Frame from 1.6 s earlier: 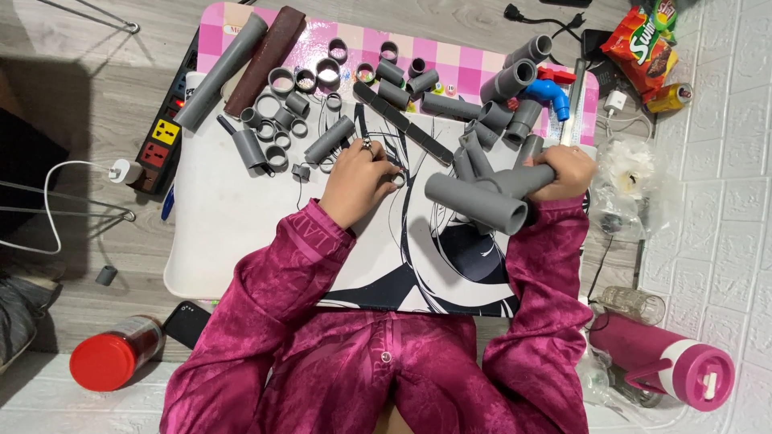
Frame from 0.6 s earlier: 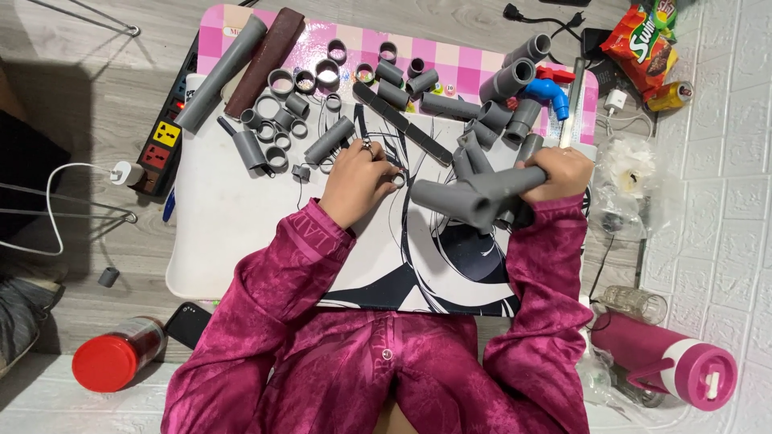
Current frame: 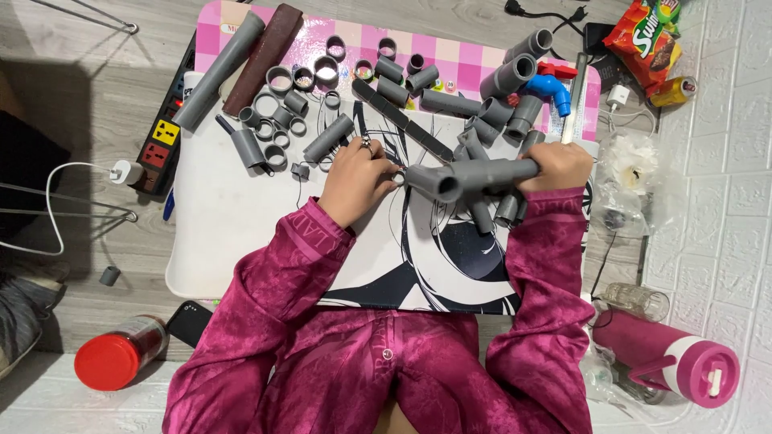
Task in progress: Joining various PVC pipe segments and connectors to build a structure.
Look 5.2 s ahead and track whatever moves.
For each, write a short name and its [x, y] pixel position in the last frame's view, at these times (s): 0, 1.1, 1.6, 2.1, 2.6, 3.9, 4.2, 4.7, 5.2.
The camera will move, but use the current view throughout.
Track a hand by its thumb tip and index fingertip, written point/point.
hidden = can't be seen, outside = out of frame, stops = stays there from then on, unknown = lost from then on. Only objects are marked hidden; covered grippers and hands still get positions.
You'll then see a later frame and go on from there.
T-shaped gray PVC pipe assembly: [470, 178] [475, 172] [484, 188] [466, 181] [478, 178] [478, 172] [489, 154] [487, 152] [472, 163]
small thin gray PVC ring: [398, 178] [399, 177] [400, 177] [398, 177] [402, 174] hidden [439, 240] [419, 206] [394, 165]
left hand: [393, 185]/[393, 172] [396, 186]/[388, 171] [395, 186]/[388, 171] [395, 186]/[388, 171] [395, 186]/[396, 163] [395, 186]/[395, 164] [404, 180]/[398, 169] [430, 214]/[424, 198] [395, 189]/[388, 140]
right hand: [516, 153]/[526, 161] [522, 148]/[530, 157] [520, 153]/[527, 162] [519, 151]/[525, 159] [529, 147]/[533, 157] [530, 146]/[536, 155] [538, 140]/[544, 149] [542, 139]/[547, 149] [520, 142]/[528, 153]

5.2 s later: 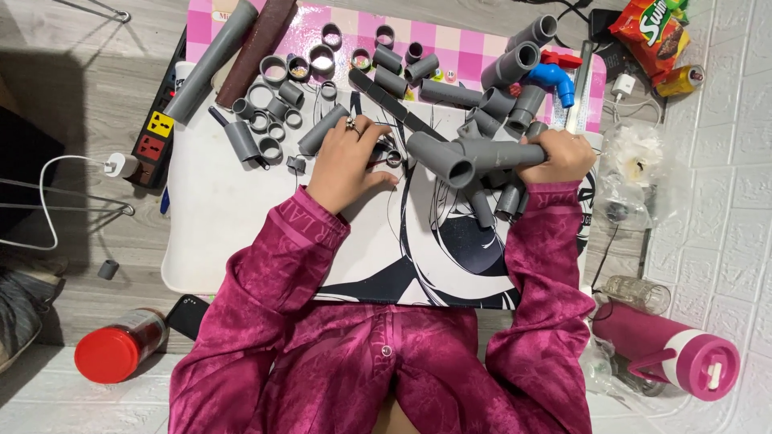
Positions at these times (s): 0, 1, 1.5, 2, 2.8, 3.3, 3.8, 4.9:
T-shaped gray PVC pipe assembly: [474, 156] [499, 173] [488, 161] [477, 164] [476, 169] [484, 176] [470, 171] [471, 162]
small thin gray PVC ring: [393, 158] [315, 156] stops
left hand: [395, 182]/[388, 131] [376, 149]/[387, 120] [377, 150]/[388, 122] [378, 151]/[387, 123] [378, 149]/[387, 123] [376, 151]/[387, 123] [378, 151]/[388, 125] [278, 363]/[272, 362]
right hand: [524, 134]/[532, 145] [524, 140]/[535, 151] [525, 137]/[539, 148] [516, 146]/[528, 154] [517, 143]/[528, 153] [513, 147]/[525, 158] [511, 145]/[524, 155] [516, 141]/[523, 151]

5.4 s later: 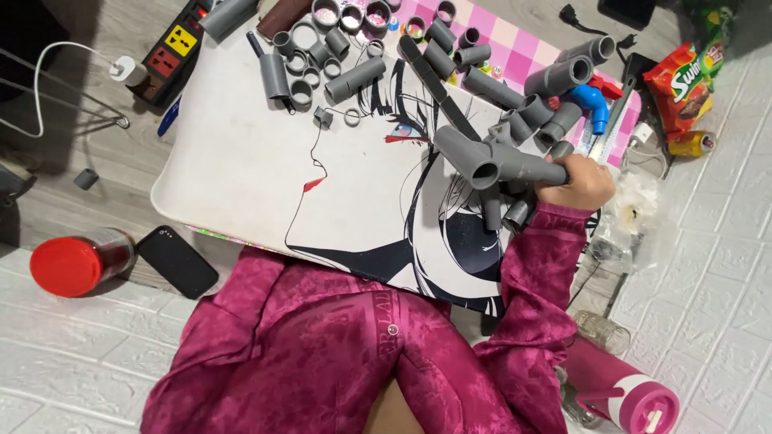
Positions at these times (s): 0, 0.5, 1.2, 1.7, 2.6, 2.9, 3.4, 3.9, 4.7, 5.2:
T-shaped gray PVC pipe assembly: [499, 162] [486, 167] [510, 167] [502, 194] [499, 216] [513, 217] [466, 219] [488, 219] [512, 232] [470, 213]
short gray PVC ring: [351, 18] [351, 18] [351, 18] [357, 14] [422, 168] [428, 168] [429, 171] [429, 171] [429, 173] [422, 168]
left hand: [256, 258]/[238, 258] [247, 274]/[233, 264] [381, 150]/[384, 142] [355, 5]/outside [424, 181]/[428, 139] [421, 175]/[420, 155] [425, 175]/[422, 160] [426, 175]/[418, 162] [424, 175]/[422, 158] [424, 175]/[422, 154]
right hand: [551, 148]/[556, 161] [541, 155]/[546, 166] [553, 178]/[565, 180] [489, 284]/[498, 255] [468, 294]/[501, 265] [474, 297]/[505, 271] [459, 294]/[483, 267] [466, 299]/[493, 271] [472, 305]/[504, 279] [461, 285]/[483, 263]

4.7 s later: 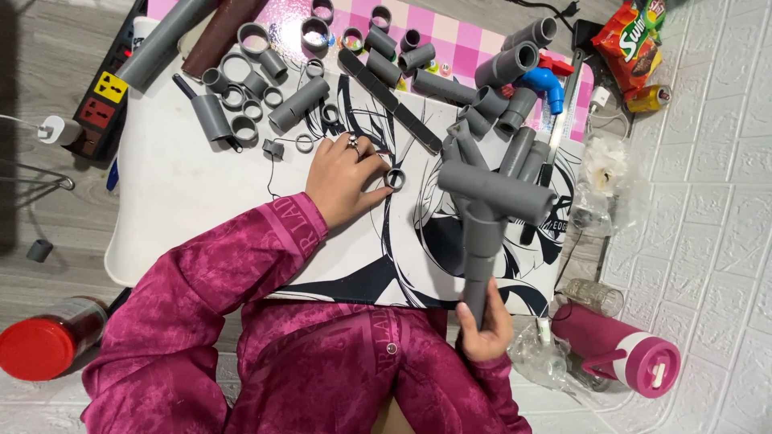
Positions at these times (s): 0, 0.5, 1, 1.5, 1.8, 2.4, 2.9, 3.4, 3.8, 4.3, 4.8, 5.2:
T-shaped gray PVC pipe assembly: [485, 227] [440, 215] [477, 210] [472, 175] [466, 148] [484, 172] [487, 191] [458, 171] [463, 172] [470, 164] [485, 191] [483, 183]
short gray PVC ring: [394, 180] [388, 176] [388, 176] [385, 169] [375, 163] stops
left hand: [387, 187]/[381, 171] [388, 187]/[381, 167] [387, 186]/[380, 164] [382, 178]/[376, 160] [373, 176]/[371, 153] stops
right hand: [459, 306]/[485, 275] [445, 289]/[463, 264] [457, 284]/[482, 264] [502, 241]/[530, 214] [502, 182]/[522, 159] [518, 192]/[538, 174] [511, 200]/[531, 181] [505, 186]/[529, 176] [508, 191]/[534, 178] [509, 187]/[536, 176] [519, 202]/[535, 179] [518, 199]/[537, 179]

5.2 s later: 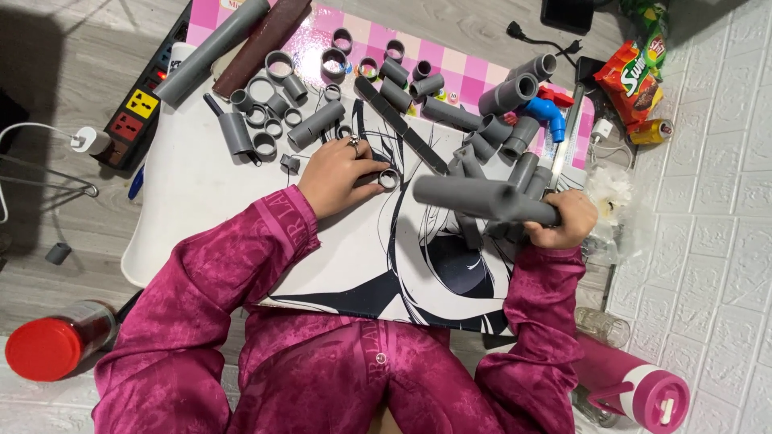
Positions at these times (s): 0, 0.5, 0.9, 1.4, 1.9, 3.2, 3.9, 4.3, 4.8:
T-shaped gray PVC pipe assembly: [489, 203] [484, 194] [461, 197] [457, 194] [475, 198] [490, 176] [471, 186] [473, 179] [474, 191]
right hand: [522, 219]/[540, 201] [514, 213]/[539, 200] [501, 212]/[532, 202] [499, 209]/[531, 202] [511, 213]/[540, 203] [512, 212]/[532, 197] [523, 194]/[532, 200] stops

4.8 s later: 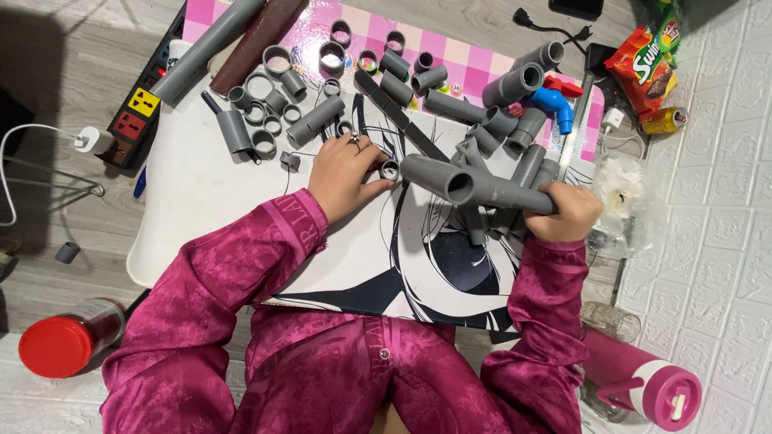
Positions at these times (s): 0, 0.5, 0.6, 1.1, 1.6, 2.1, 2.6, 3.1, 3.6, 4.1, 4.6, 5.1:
T-shaped gray PVC pipe assembly: [476, 186] [460, 181] [474, 179] [479, 189] [452, 185] [450, 180] [445, 178] [443, 178] [460, 170] [452, 163] [448, 174] [441, 178]
left hand: [390, 186]/[381, 162] [389, 185]/[381, 161] [391, 185]/[380, 161] [389, 184]/[381, 161] [386, 184]/[380, 163] [384, 184]/[379, 163] [385, 193]/[386, 146] [401, 196]/[402, 147] [370, 158]/[403, 136] [389, 175]/[390, 170] [390, 184]/[383, 169] [380, 177]/[374, 172]
right hand: [527, 189]/[536, 194] [522, 188]/[532, 192] [528, 185]/[536, 191] [533, 183]/[537, 192] [515, 186]/[520, 191] [510, 187]/[518, 192] [511, 188]/[517, 196] [511, 191]/[518, 200] [497, 210]/[505, 214] [497, 228]/[493, 211] [492, 231]/[492, 206] [485, 226]/[487, 204]

